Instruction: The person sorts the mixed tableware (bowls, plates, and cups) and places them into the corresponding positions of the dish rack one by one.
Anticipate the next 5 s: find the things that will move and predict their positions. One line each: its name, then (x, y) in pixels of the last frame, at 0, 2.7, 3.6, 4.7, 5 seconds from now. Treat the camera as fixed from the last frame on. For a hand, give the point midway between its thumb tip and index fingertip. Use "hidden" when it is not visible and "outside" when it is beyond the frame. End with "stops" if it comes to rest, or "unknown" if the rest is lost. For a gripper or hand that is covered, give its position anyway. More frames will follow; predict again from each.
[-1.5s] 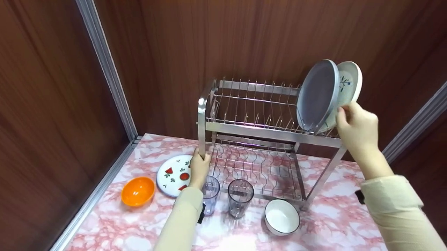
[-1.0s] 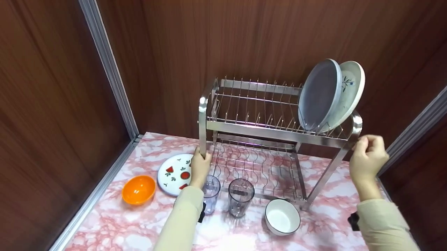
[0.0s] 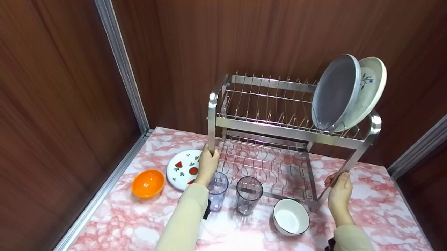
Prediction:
white plate with watermelon pattern: (189, 170) hidden (180, 158) (179, 171) (185, 174)
right hand: (342, 172) (342, 174) (342, 174) (319, 189) (265, 200)

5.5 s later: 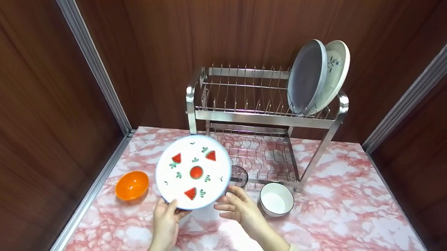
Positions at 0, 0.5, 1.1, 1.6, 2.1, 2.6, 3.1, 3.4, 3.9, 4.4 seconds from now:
white plate with watermelon pattern: (193, 172) (231, 174) (260, 174) (276, 169) (281, 157) (283, 130) (274, 106) (271, 95) (270, 84) (280, 71)
left hand: (179, 193) (213, 191) (231, 183) (198, 143) (205, 138) stops
right hand: (230, 188) (254, 190) (280, 195) (298, 191) (303, 178) (308, 151) (301, 122) (299, 106) (300, 91) (308, 77)

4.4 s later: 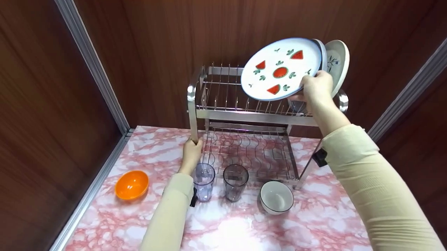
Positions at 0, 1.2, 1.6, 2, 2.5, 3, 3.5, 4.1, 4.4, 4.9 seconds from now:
white plate with watermelon pattern: (281, 70) (298, 64) (297, 67) (297, 74) stops
right hand: (309, 77) (323, 63) (319, 64) (314, 69) (314, 71) (313, 72) (314, 74) (313, 83) (312, 88) (308, 101)

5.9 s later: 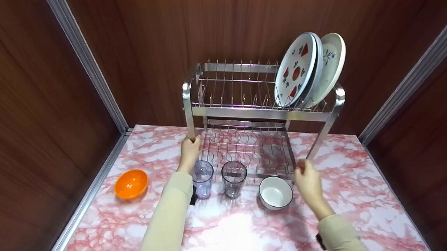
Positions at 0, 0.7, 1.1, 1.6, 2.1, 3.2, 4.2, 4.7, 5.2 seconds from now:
smoky gray transparent cup: (233, 179) (233, 179) (234, 179) (233, 179) (238, 175) (247, 129) (251, 135) stops
right hand: (301, 161) (245, 176) (239, 182) (234, 186) (239, 182) (256, 135) (262, 125) (259, 125) (254, 124)

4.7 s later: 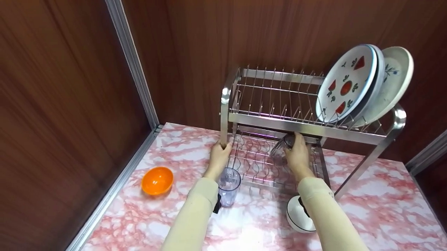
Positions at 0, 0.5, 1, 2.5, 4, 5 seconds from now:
left hand: (233, 143) (234, 143) (233, 144) (234, 143) (227, 196) (234, 191)
right hand: (293, 138) (288, 136) (288, 133) (374, 158) (357, 171) (357, 171)

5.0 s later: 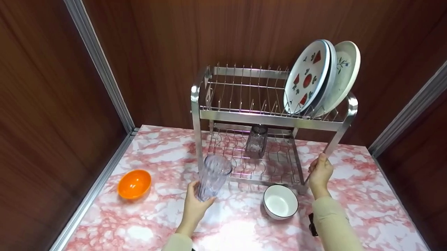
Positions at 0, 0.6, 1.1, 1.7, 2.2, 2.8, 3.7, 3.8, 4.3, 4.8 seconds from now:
pale blue transparent cup: (212, 178) (228, 155) (236, 144) (233, 136) stops
left hand: (212, 186) (223, 159) (232, 141) (237, 128) (235, 129) (238, 128) (240, 128) (240, 128) (239, 128) (238, 146)

